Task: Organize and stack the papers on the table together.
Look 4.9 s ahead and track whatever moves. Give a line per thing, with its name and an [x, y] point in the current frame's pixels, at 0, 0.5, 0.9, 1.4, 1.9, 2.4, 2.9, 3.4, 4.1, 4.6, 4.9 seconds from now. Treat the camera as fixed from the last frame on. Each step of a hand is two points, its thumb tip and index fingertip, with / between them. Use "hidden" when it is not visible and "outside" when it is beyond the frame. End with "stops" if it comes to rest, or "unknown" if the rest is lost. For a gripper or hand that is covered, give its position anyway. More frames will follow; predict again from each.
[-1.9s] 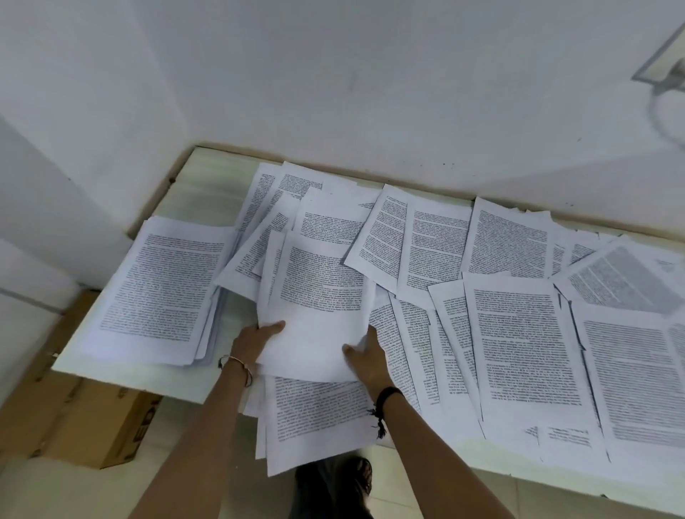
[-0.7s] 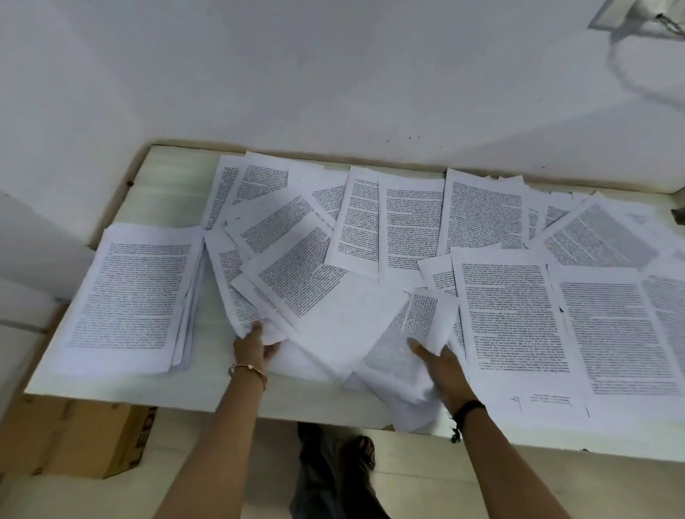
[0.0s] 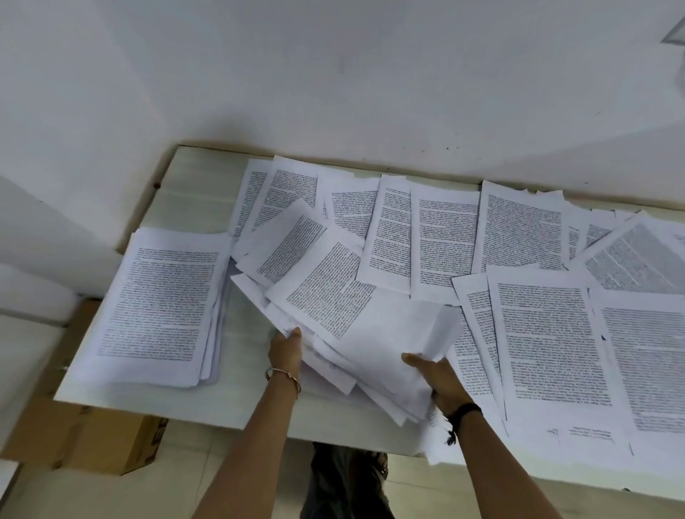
bundle of printed sheets with half-filled top page: [348, 316] [349, 309] [357, 324] [343, 322] [314, 315] [314, 345] [312, 346] [315, 353] [307, 343] [310, 335] [307, 326]
left hand: [298, 329]/[296, 329] [280, 313]/[265, 314] [256, 290]/[239, 291] [271, 306]/[266, 296] [246, 334]/[230, 348] [273, 374]/[253, 365] [267, 375]/[248, 361] [275, 370]/[260, 351] [233, 296]/[230, 298] [237, 287]/[249, 298] [252, 262]/[237, 262]
right hand: [400, 357]/[403, 349] [406, 345]/[407, 343] [421, 341]/[426, 341] [399, 313]/[406, 323] [362, 343]/[364, 330] [395, 331]/[402, 320] [373, 361]/[377, 368] [341, 322]/[352, 299] [345, 280]/[344, 259] [356, 267]/[347, 253] [331, 253]/[334, 232]

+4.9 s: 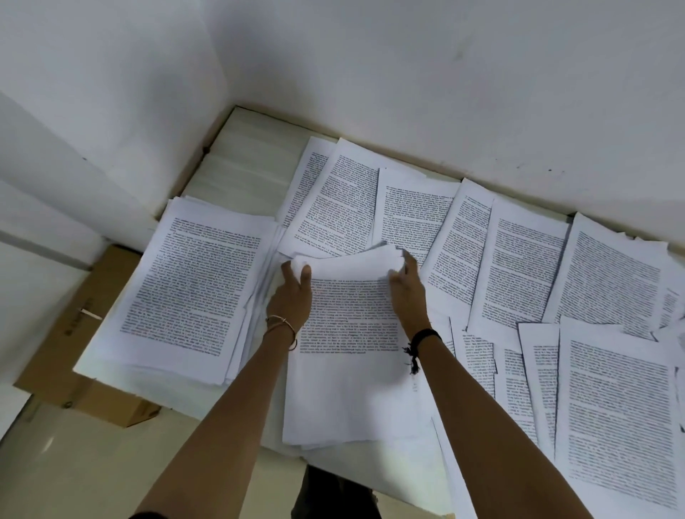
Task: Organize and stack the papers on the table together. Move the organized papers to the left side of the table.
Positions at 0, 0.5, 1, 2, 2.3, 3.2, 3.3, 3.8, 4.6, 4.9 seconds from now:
thick stack of printed papers: [189, 289] [189, 289] [189, 289] [189, 289] [189, 289] [189, 289] [189, 289] [196, 299] [231, 328] [226, 319]
bundle of printed sheets with half-filled top page: [351, 348] [353, 305] [351, 312] [408, 344] [386, 326] [223, 286] [205, 289] [196, 293] hidden hidden
left hand: [303, 265]/[284, 258] [310, 309]/[307, 312] [309, 352]/[300, 343] [346, 327]/[325, 299] [322, 319]/[327, 315] [157, 298]/[157, 262] [137, 299]/[132, 263] [161, 307]/[137, 285] [219, 350]/[196, 322] [304, 329]/[307, 312]
right hand: [391, 270]/[398, 246] [405, 295]/[410, 291] [412, 354]/[412, 340] [472, 347]/[484, 342] [441, 367]/[449, 365] [290, 303]/[295, 264] [268, 307]/[260, 281] [254, 311]/[261, 281] [306, 366]/[308, 340] [362, 337]/[365, 316]

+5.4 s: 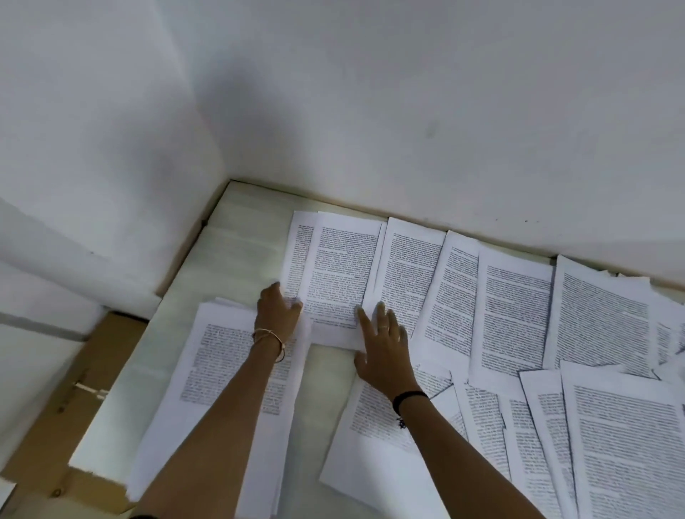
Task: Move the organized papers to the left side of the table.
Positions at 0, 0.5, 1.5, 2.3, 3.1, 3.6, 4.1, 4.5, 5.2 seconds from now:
bundle of printed sheets: [335, 278] [351, 264] [373, 305] [464, 313] [457, 312] [446, 313] [445, 317] [378, 328] [365, 315]
left hand: [299, 301]/[278, 285] [336, 265]/[334, 251] [344, 275]/[346, 286] [428, 312]/[428, 298] [428, 313]/[431, 307] [415, 314]/[417, 316] [409, 325]/[408, 310] [351, 325]/[324, 318] [340, 342]/[328, 322]
right hand: [358, 370]/[362, 317] [377, 329]/[368, 288] [361, 338]/[359, 308] [494, 339]/[519, 318] [446, 329]/[479, 311] [458, 325]/[460, 301] [453, 330]/[456, 325] [444, 344]/[457, 331] [430, 365]/[424, 343]

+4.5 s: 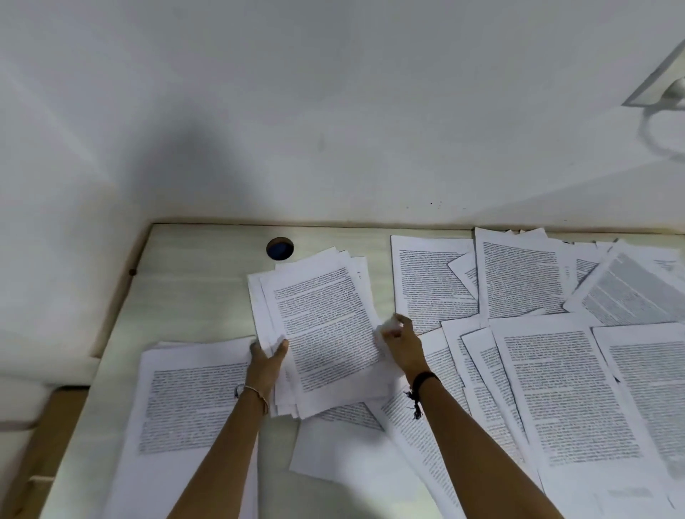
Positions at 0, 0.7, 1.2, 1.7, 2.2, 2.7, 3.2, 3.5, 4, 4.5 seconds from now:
bundle of printed sheets: [321, 332] [307, 323] [347, 367] [350, 342] [294, 325] [304, 350] [320, 348] [326, 352] [319, 347] [338, 307]
half-printed sheet of paper: [348, 441] [348, 441] [348, 441] [330, 435] [325, 408] [397, 322] [422, 278] [344, 335] [318, 339] hidden
left hand: [292, 336]/[270, 336] [289, 355]/[276, 339] [311, 386]/[311, 384] [321, 357]/[320, 353] [271, 344]/[276, 334] [274, 370]/[265, 341] [282, 364]/[278, 325] [285, 345]/[285, 337] [280, 351]/[272, 330] [343, 345]/[342, 333]
right hand: [382, 330]/[393, 315] [374, 353]/[366, 334] [396, 367]/[405, 342] [401, 346]/[402, 348] [360, 335]/[350, 339] [433, 340]/[431, 338] [441, 317]/[436, 322] [398, 338]/[392, 345] [362, 354]/[363, 319] [386, 329]/[400, 325]

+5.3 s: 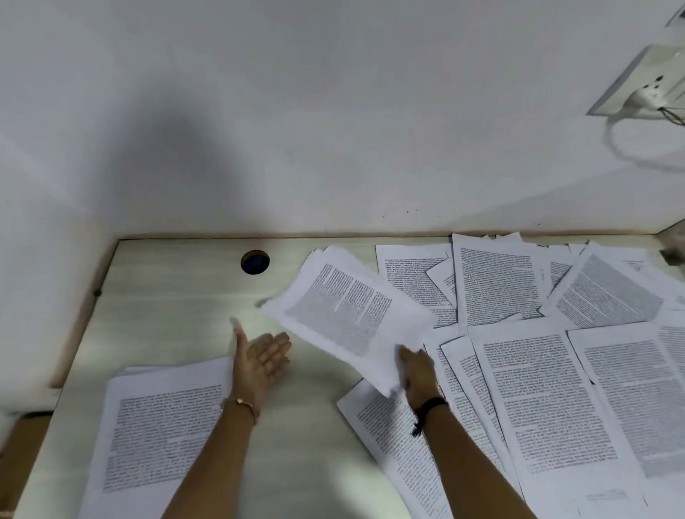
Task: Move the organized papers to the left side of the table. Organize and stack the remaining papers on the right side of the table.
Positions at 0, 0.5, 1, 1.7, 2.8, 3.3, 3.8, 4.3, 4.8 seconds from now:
thick stack of printed papers: [163, 449] [163, 449] [163, 449] [163, 449] [163, 449] [163, 449] [186, 468] [214, 433] [273, 354]
bundle of printed sheets: [351, 316] [320, 313] [324, 342] [326, 321] [320, 330] [270, 345] [162, 478] hidden hidden
left hand: [247, 325]/[279, 335] [294, 359]/[284, 345] [287, 341]/[269, 337] [284, 288]/[269, 270] [281, 320]/[278, 304] [217, 360]/[218, 355] [93, 507]/[80, 506] [146, 467]/[129, 454] [221, 381]/[213, 360]
right hand: [393, 350]/[398, 358] [377, 341]/[383, 351] [373, 333]/[379, 314] [374, 294]/[377, 276] [344, 296]/[354, 298] [314, 342]/[303, 337] [213, 447]/[216, 457] [243, 433]/[257, 440] [307, 370]/[322, 349]

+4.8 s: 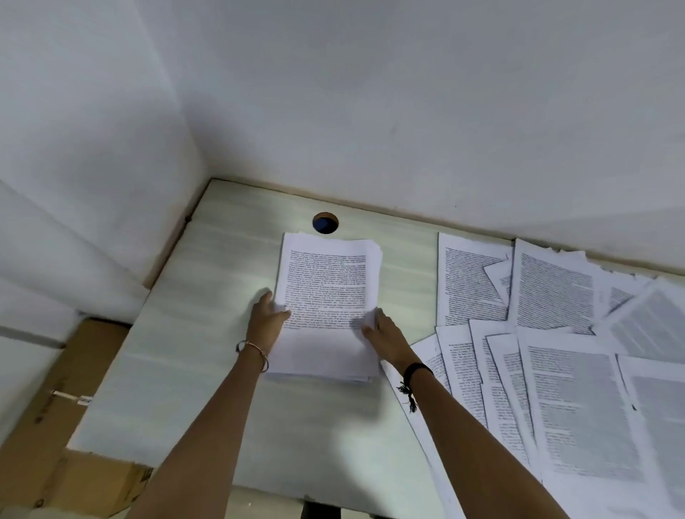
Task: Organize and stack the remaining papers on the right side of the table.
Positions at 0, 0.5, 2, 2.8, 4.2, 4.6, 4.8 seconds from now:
loose pile of printed sheets: [505, 407] [505, 407] [495, 410] [445, 428] [418, 405] [439, 416] [446, 397]
small bunch of printed sheets: [554, 289] [554, 289] [554, 289] [507, 319] [526, 267] [462, 332] [449, 361]
left hand: [286, 314]/[281, 296] [359, 343]/[359, 328] [500, 404]/[481, 389] [428, 431]/[416, 410] [399, 408]/[389, 385] [424, 378]/[412, 377] [413, 357]/[404, 361]
right hand: [362, 324]/[376, 311] [459, 369]/[461, 352] [550, 410]/[564, 397] [540, 386]/[538, 400] [564, 315]/[555, 313] [517, 371]/[520, 374] [502, 408]/[503, 404]

